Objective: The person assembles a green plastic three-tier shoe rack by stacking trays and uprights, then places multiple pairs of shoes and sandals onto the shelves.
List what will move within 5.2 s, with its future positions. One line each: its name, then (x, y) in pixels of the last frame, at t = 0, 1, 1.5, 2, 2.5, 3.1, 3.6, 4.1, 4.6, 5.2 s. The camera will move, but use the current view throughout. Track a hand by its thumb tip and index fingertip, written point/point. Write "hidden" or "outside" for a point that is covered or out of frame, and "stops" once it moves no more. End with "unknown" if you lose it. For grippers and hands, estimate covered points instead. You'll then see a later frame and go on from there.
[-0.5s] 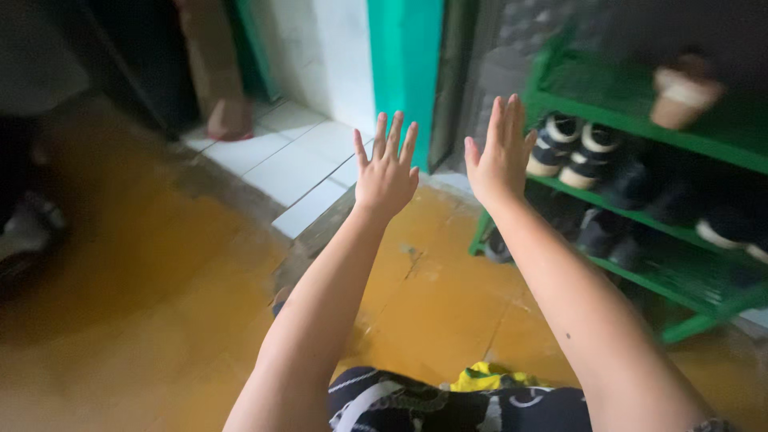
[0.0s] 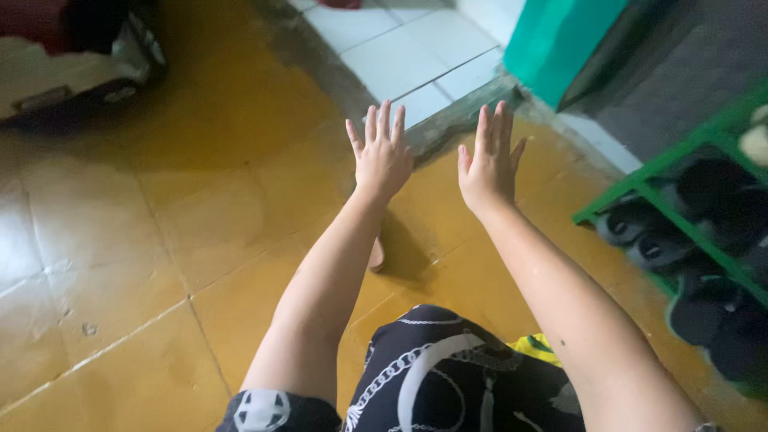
tan wedge sandal with black straps: (376, 250) (365, 245) (396, 198) (470, 122) (636, 66) outside outside outside outside outside
left hand: (409, 155)/(398, 108) (356, 239)/(350, 234) (383, 190)/(378, 180) (441, 106)/(435, 85) (580, 29)/(570, 5) outside outside outside outside outside
right hand: (461, 149)/(487, 107) (413, 211)/(419, 177) (433, 196)/(441, 159) (481, 171)/(514, 119) (572, 190)/(687, 109) outside outside outside outside outside

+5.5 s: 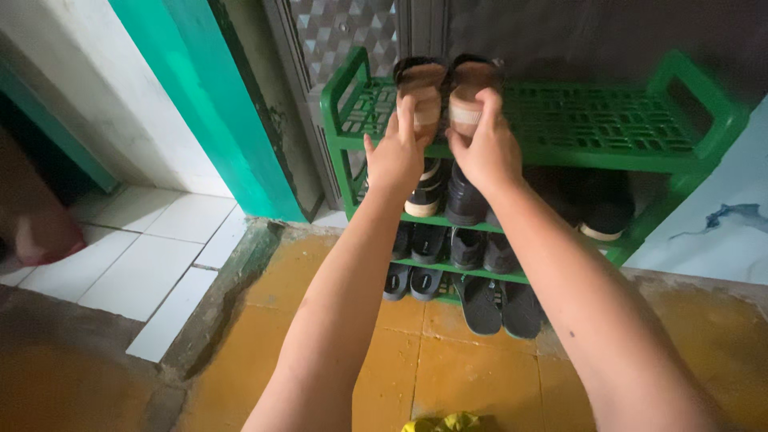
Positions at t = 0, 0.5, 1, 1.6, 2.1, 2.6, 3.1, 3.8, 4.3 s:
tan wedge sandal with black straps: (419, 96) (422, 105) (426, 115) stops
tan wedge sandal with black straps: (473, 95) (471, 105) (475, 117) stops
black flip-flop: (480, 306) (480, 306) (480, 306) (480, 306) (494, 313) (489, 317) (484, 311) (483, 298) (483, 298)
black flip-flop: (521, 310) (521, 310) (521, 310) (521, 310) (534, 313) (531, 321) (525, 318) (524, 339) (523, 372)
left hand: (425, 142)/(408, 96) (428, 162)/(413, 108) (420, 190)/(410, 144) (450, 265)/(448, 231) (496, 352)/(504, 324) (486, 344)/(501, 325) (481, 331)/(492, 312) (476, 312)/(471, 274) (464, 293)/(452, 238)
right hand: (450, 132)/(482, 92) (462, 153)/(496, 97) (508, 180)/(516, 145) (508, 248)/(506, 228) (526, 338)/(533, 313) (513, 339)/(524, 318) (507, 330)/(524, 311) (499, 297)/(520, 269) (497, 278)/(521, 230)

